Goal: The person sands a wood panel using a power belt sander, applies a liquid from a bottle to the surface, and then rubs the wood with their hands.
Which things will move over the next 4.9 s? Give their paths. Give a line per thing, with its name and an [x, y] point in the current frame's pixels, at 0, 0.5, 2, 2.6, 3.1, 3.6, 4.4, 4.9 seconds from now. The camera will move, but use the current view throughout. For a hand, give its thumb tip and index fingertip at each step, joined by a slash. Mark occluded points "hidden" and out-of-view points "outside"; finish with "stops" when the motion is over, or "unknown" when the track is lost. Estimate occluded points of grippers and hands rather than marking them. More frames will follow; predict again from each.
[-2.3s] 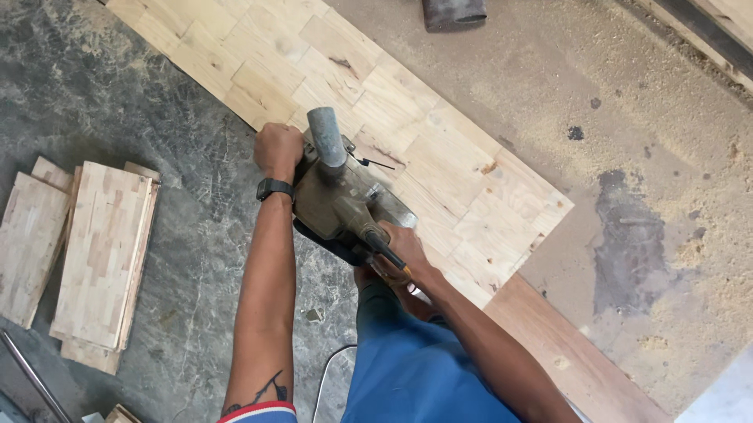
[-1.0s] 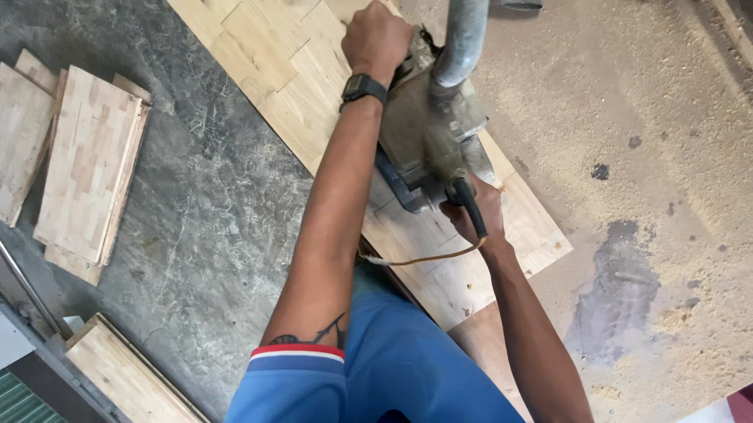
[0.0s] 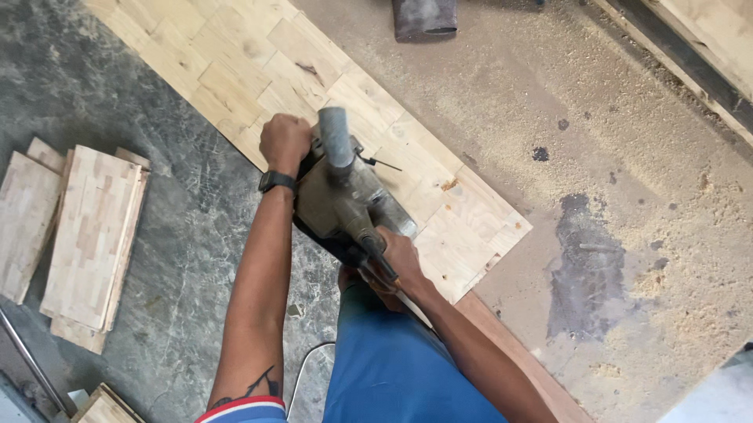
gray power belt sander: [347, 202] [297, 190] [380, 86] [456, 147] [366, 63] [319, 35] [407, 114] [454, 147]
left hand: [300, 124]/[303, 132] [237, 127]/[243, 132] [335, 11]/[328, 17] [413, 68]/[415, 89] [327, 15]/[330, 19] unknown
right hand: [367, 254]/[370, 238] [323, 250]/[323, 223] [411, 152]/[414, 139] [494, 211]/[506, 210] [406, 126]/[418, 118] [368, 81]/[373, 65] [448, 181]/[456, 168] [491, 210]/[503, 207]

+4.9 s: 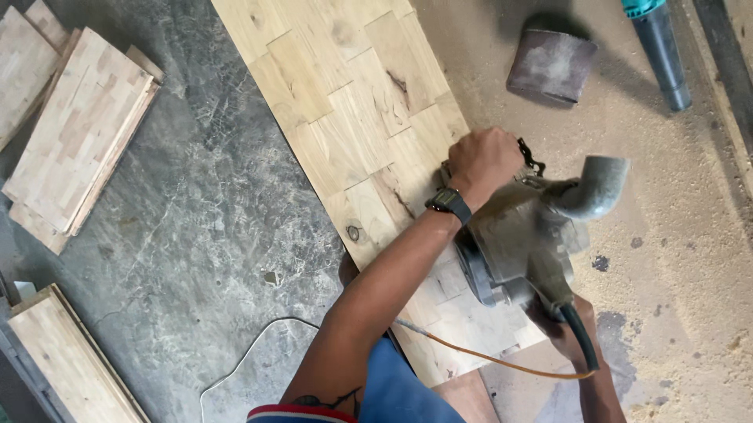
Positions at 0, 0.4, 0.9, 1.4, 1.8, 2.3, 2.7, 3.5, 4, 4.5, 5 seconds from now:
gray power belt sander: [524, 235] [477, 148] [426, 115] [480, 222] [503, 279] [530, 340] [510, 344] [390, 345] [394, 327] [488, 348] [457, 356]
left hand: [511, 142]/[502, 160] [450, 57]/[446, 75] [436, 87]/[430, 89] [464, 116]/[445, 130] [490, 182]/[473, 199] [527, 253]/[512, 264] [514, 265]/[495, 269] [367, 265]/[357, 271] [385, 248]/[373, 255] [504, 260]/[487, 282] [478, 274]/[464, 293]
right hand: [531, 306]/[543, 307] [489, 223]/[505, 225] [465, 176]/[468, 167] [508, 302]/[519, 295] [524, 354]/[532, 349] [527, 401]/[538, 395] [502, 408]/[514, 398] [391, 396]/[397, 390] [392, 381]/[399, 371] [483, 402]/[484, 403] [449, 408]/[448, 404]

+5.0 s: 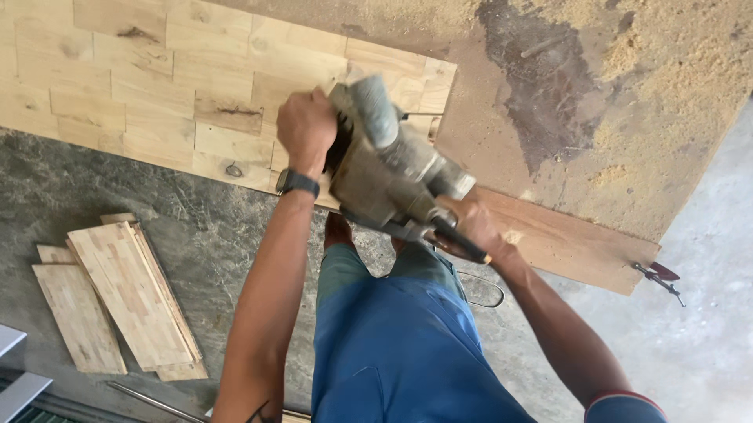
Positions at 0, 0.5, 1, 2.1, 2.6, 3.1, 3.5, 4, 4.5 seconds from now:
gray power belt sander: [388, 170] [359, 222] [390, 185] [328, 185] [281, 184] [306, 100] [344, 42] [327, 108] [289, 179]
left hand: [319, 89]/[328, 117] [285, 160]/[292, 186] [321, 107]/[332, 129] [249, 121]/[258, 136] [185, 132]/[202, 149] [206, 34]/[220, 60] outside [230, 31]/[244, 61] [195, 138]/[208, 159]
right hand: [436, 216]/[433, 214] [392, 275]/[396, 271] [424, 246]/[432, 224] [371, 231]/[369, 222] [331, 212]/[322, 197] [374, 133]/[364, 128] [412, 89]/[415, 79] [389, 148]/[378, 142] [336, 222]/[332, 200]

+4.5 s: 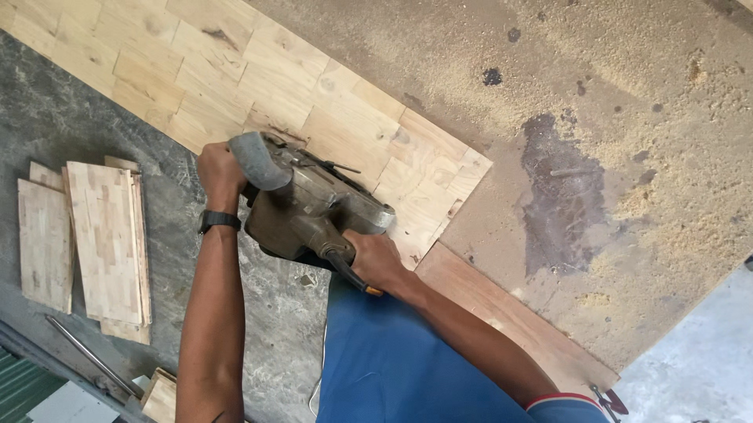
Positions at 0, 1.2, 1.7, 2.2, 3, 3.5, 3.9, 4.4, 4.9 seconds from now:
gray power belt sander: [308, 209] [466, 114] [461, 179] [477, 287] [358, 276] [310, 235] [335, 320] [225, 284] [80, 193]
left hand: [236, 145]/[241, 167] [369, 65]/[370, 89] [409, 104]/[406, 125] [373, 162]/[374, 180] [264, 185]/[268, 189] [227, 144]/[221, 144] [315, 192]/[319, 210] [252, 167]/[262, 182] [135, 104]/[149, 119]
right hand: [338, 263]/[341, 240] [480, 203]/[474, 197] [503, 254]/[510, 246] [456, 301]/[461, 290] [364, 297]/[357, 284] [335, 272]/[328, 256] [413, 318]/[404, 305] [350, 285]/[353, 265] [259, 225]/[260, 203]

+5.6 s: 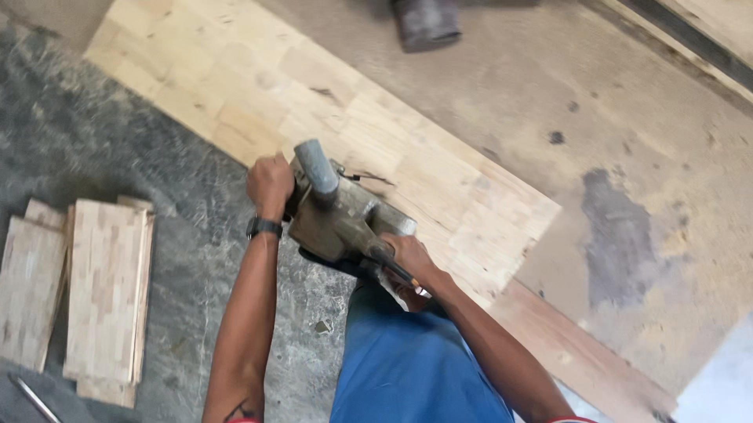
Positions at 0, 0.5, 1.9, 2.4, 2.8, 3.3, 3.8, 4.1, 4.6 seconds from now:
gray power belt sander: [341, 217] [505, 294] [652, 237] [636, 240] stops
long finger-jointed wood panel: [327, 137] [327, 137] [327, 137] [321, 144] [294, 127] [291, 126] [279, 86] [328, 39] outside
left hand: [276, 153]/[277, 170] [462, 228]/[454, 239] [416, 269]/[421, 247] [274, 203]/[265, 195] [188, 155]/[187, 159] [216, 134]/[219, 153] [168, 35]/[155, 48] outside outside
right hand: [380, 263]/[384, 251] [521, 349]/[519, 324] [582, 276]/[597, 272] [486, 270]/[509, 277] [453, 259]/[479, 272] [427, 278]/[445, 296] [505, 288]/[509, 282] [608, 195]/[582, 204] [385, 6]/outside

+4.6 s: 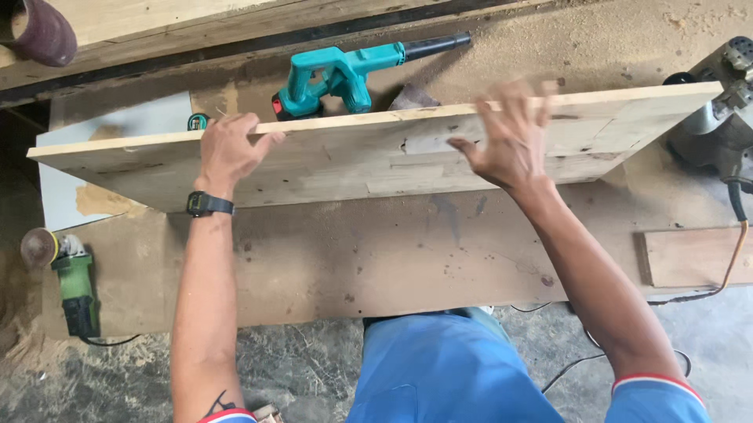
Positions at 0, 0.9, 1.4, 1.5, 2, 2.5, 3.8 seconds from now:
long finger-jointed wood panel: [371, 150] [385, 239] [391, 259] [393, 258] [385, 253] stops
left hand: [288, 133]/[255, 143] [252, 291]/[296, 256] [321, 309]/[325, 291] [322, 308]/[325, 289] [374, 314]/[371, 285] [230, 320]/[195, 325] unknown
right hand: [448, 136]/[486, 89] [509, 283]/[456, 247] [479, 318]/[448, 288] [476, 317]/[448, 287] [417, 325]/[406, 286] [578, 264]/[609, 254] [422, 249]/[430, 223]

